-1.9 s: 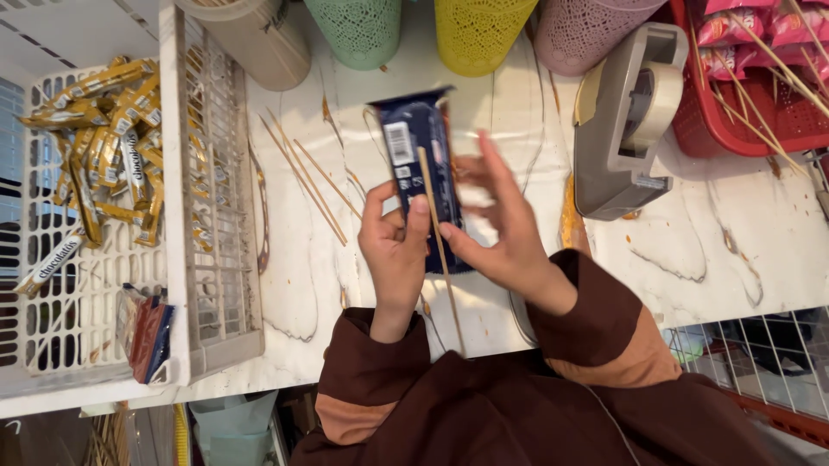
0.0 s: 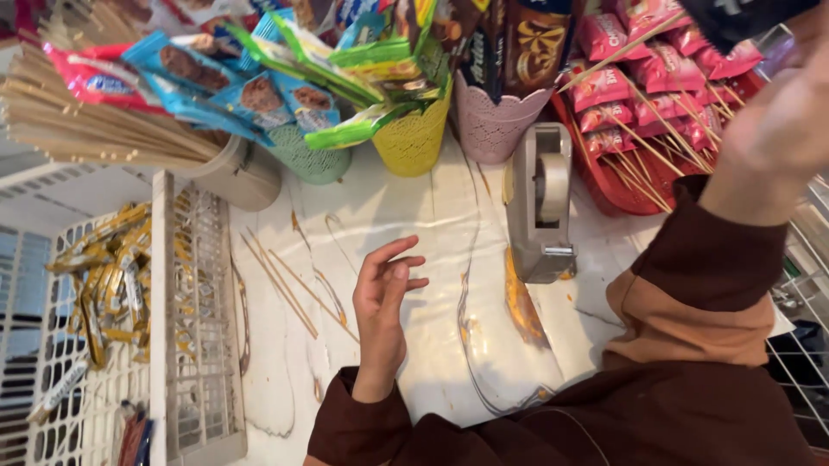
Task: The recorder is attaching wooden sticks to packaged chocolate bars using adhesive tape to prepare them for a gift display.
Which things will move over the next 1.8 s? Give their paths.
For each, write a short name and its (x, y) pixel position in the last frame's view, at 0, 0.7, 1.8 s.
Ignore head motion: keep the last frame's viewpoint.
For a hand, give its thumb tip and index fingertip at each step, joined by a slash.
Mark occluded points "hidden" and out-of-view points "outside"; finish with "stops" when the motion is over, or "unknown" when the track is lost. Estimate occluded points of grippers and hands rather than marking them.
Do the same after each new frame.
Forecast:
dark blue Arden snack pack on a wooden stick: (741, 18) outside (579, 20)
left hand: (404, 267)/(408, 243) (404, 267)/(409, 253) (397, 276)/(404, 262)
right hand: outside outside (565, 55)/(598, 12)

